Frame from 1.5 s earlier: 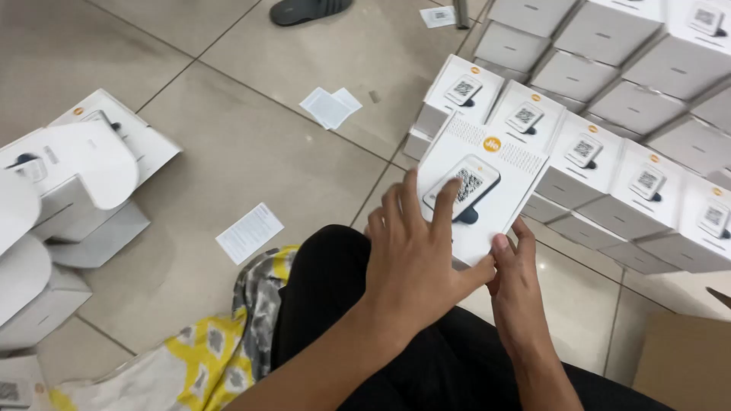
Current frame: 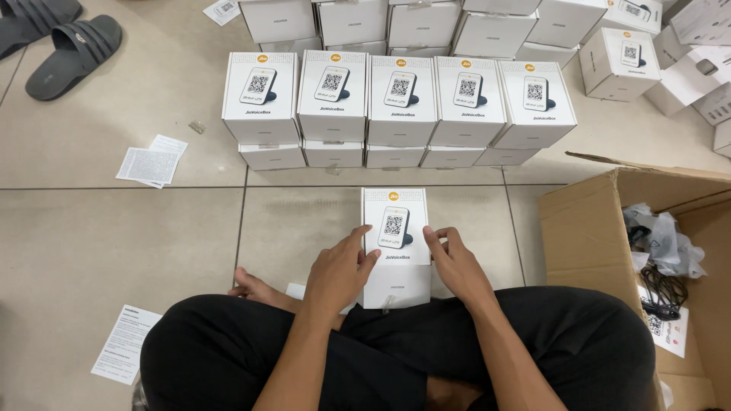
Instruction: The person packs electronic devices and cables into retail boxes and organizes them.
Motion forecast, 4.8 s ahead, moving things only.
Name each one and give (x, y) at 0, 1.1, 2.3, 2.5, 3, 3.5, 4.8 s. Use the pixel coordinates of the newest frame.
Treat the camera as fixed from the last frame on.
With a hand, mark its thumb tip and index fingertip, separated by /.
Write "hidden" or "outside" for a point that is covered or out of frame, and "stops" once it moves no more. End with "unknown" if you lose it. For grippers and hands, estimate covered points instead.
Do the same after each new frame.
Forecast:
left hand: (378, 253)/(367, 230) (364, 239)/(359, 222) (346, 205)/(363, 188) (372, 212)/(367, 190) (374, 212)/(366, 204) (370, 249)/(362, 235) (364, 227)/(358, 217)
right hand: (426, 230)/(435, 241) (431, 233)/(437, 224) (478, 213)/(460, 190) (454, 215)/(453, 191) (457, 209)/(444, 194) (430, 248)/(426, 234) (426, 228)/(428, 219)

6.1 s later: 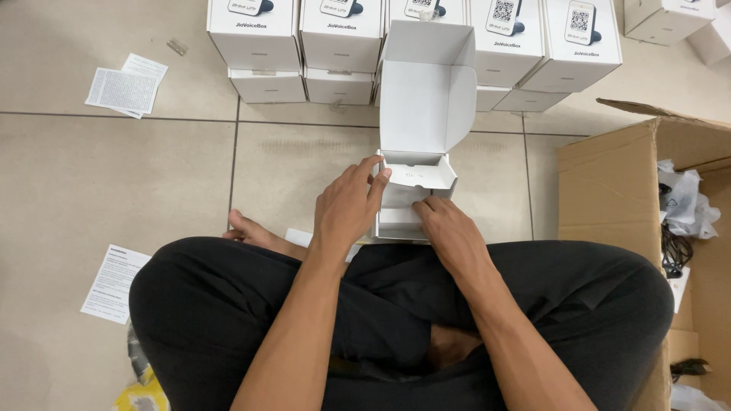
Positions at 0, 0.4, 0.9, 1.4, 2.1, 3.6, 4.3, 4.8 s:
adapter in translucent plastic bag: hidden hidden hidden hidden hidden (704, 185) (717, 191) (706, 210)
coiled black cable: hidden hidden hidden hidden hidden (646, 224) (680, 225) (710, 226)
left hand: (386, 170)/(378, 162) (385, 166)/(376, 160) (387, 168)/(380, 160) (397, 181)/(384, 167) (470, 217)/(461, 183) (721, 211)/(714, 178) outside/(719, 183) outside/(717, 180)
right hand: (425, 225)/(420, 206) (425, 222)/(421, 214) (421, 223)/(415, 199) (427, 221)/(434, 215) (499, 248)/(510, 210) (650, 229)/(665, 216) (609, 217)/(620, 190) (682, 223)/(704, 228)

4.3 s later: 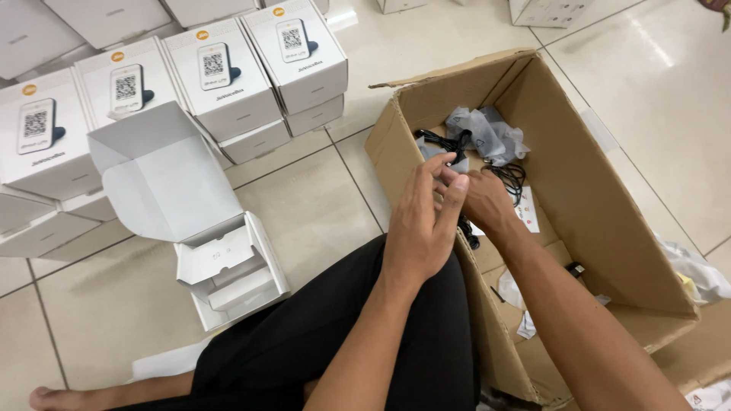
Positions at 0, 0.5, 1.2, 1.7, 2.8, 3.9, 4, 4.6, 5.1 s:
white JioVoiceBox retail box: (223, 257) (223, 257) (223, 257) (223, 257) (238, 222) (212, 218) (216, 220) (221, 225) (221, 227)
adapter in translucent plastic bag: (448, 163) (448, 181) (235, 257) (242, 252) hidden hidden hidden hidden hidden
coiled black cable: (475, 187) (489, 181) (270, 228) (291, 188) (230, 249) (234, 236) (234, 236) hidden hidden
left hand: (464, 179)/(451, 155) (470, 180)/(447, 154) (212, 246)/(228, 237) (240, 269)/(232, 244) (271, 286)/(255, 274) (195, 263)/(192, 227) (202, 256)/(195, 228) (200, 254)/(201, 238) (203, 258)/(201, 240)
right hand: (438, 197)/(435, 172) (472, 186)/(493, 181) (259, 247)/(275, 213) (279, 190)/(283, 189) (261, 256)/(247, 239) (272, 222)/(265, 201) (272, 226)/(269, 196) (283, 235)/(277, 206) (290, 232)/(278, 200)

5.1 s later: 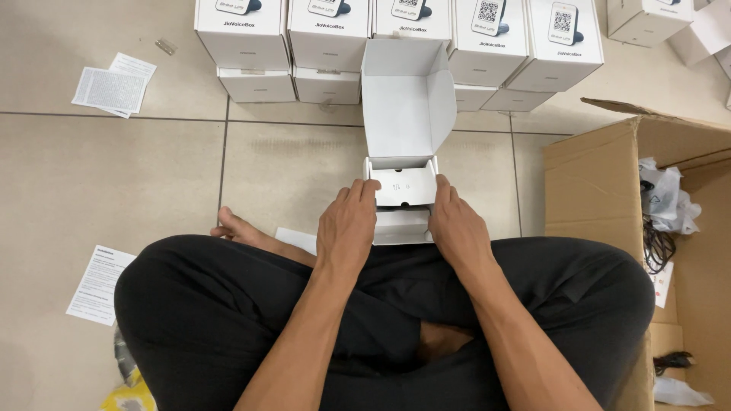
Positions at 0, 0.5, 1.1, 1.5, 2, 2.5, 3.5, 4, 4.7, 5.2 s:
white JioVoiceBox retail box: (402, 187) (407, 191) (407, 190) (408, 191) (404, 193) (411, 190) (384, 172) stops
left hand: (366, 206)/(371, 189) (382, 237)/(369, 201) (378, 239)/(363, 205) (377, 241)/(363, 207) (382, 244)/(363, 208) (417, 221)/(393, 185) outside outside outside outside
right hand: (441, 212)/(446, 178) (420, 236)/(413, 185) (411, 212)/(401, 174) (419, 217)/(402, 189) (416, 222)/(403, 195) (436, 217)/(443, 198) outside outside outside outside

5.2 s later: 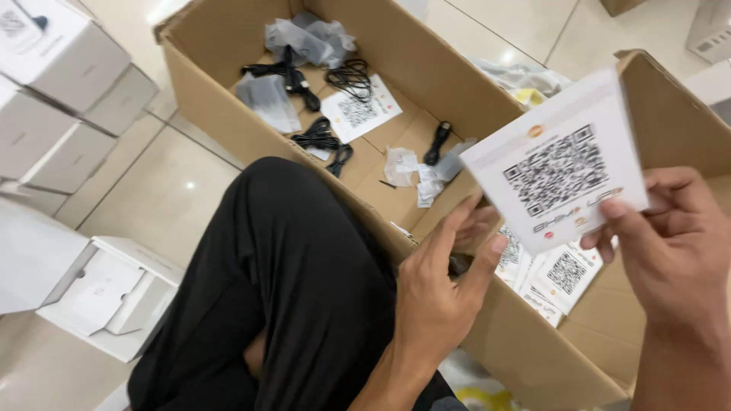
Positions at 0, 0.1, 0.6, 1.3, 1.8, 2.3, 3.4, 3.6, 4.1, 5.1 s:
QR code card: (555, 166) (479, 191) (86, 279) outside (14, 292) (42, 288) (37, 275) (38, 269) (42, 261) outside
left hand: (505, 239)/(477, 197) (454, 242)/(439, 232) (134, 309)/(150, 287) (30, 327)/(8, 311) (90, 303)/(73, 298) (119, 302)/(84, 288) (114, 283)/(80, 273) (114, 277)/(81, 268) (118, 273)/(83, 263) (50, 284)/(7, 281)
right hand: (622, 203)/(640, 197) (546, 217)/(567, 204) (253, 249)/(251, 251) (96, 272)/(109, 258) (119, 270)/(110, 247) (128, 276)/(107, 240) unknown

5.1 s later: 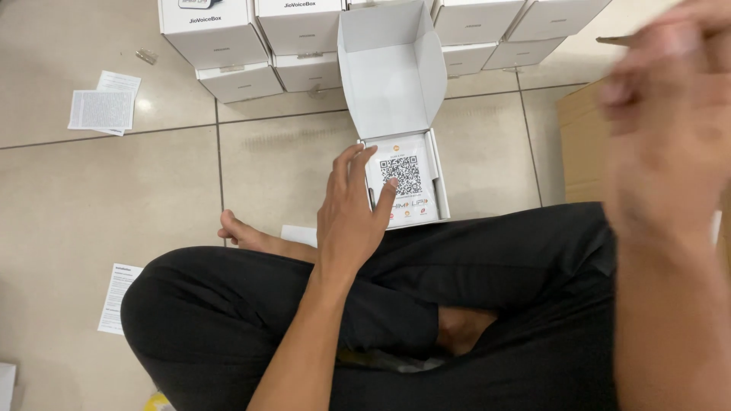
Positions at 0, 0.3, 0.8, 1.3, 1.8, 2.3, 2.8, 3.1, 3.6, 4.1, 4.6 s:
white JioVoiceBox retail box: (401, 164) (401, 164) (386, 162) (399, 170) (392, 164) (384, 156) (375, 159) (374, 158) (379, 156) (383, 153) (387, 143)
left hand: (393, 181)/(370, 148) (354, 133)/(320, 104) (320, 107)/(337, 106) (358, 148)/(348, 148) (381, 158)/(352, 139) (366, 137)/(350, 124) (369, 162)/(338, 158) (367, 179)/(340, 208) (368, 186)/(344, 221) (371, 187)/(344, 189) (366, 164)/(349, 162)
right hand: (564, 97)/(551, 86) (445, 111)/(449, 88) (461, 101)/(430, 113) (481, 106)/(438, 122) (438, 135)/(425, 128) (436, 122)/(417, 122) (424, 147)/(424, 138) (411, 167)/(444, 169) (405, 177)/(430, 191) (406, 181)/(420, 196) (437, 149)/(438, 157)

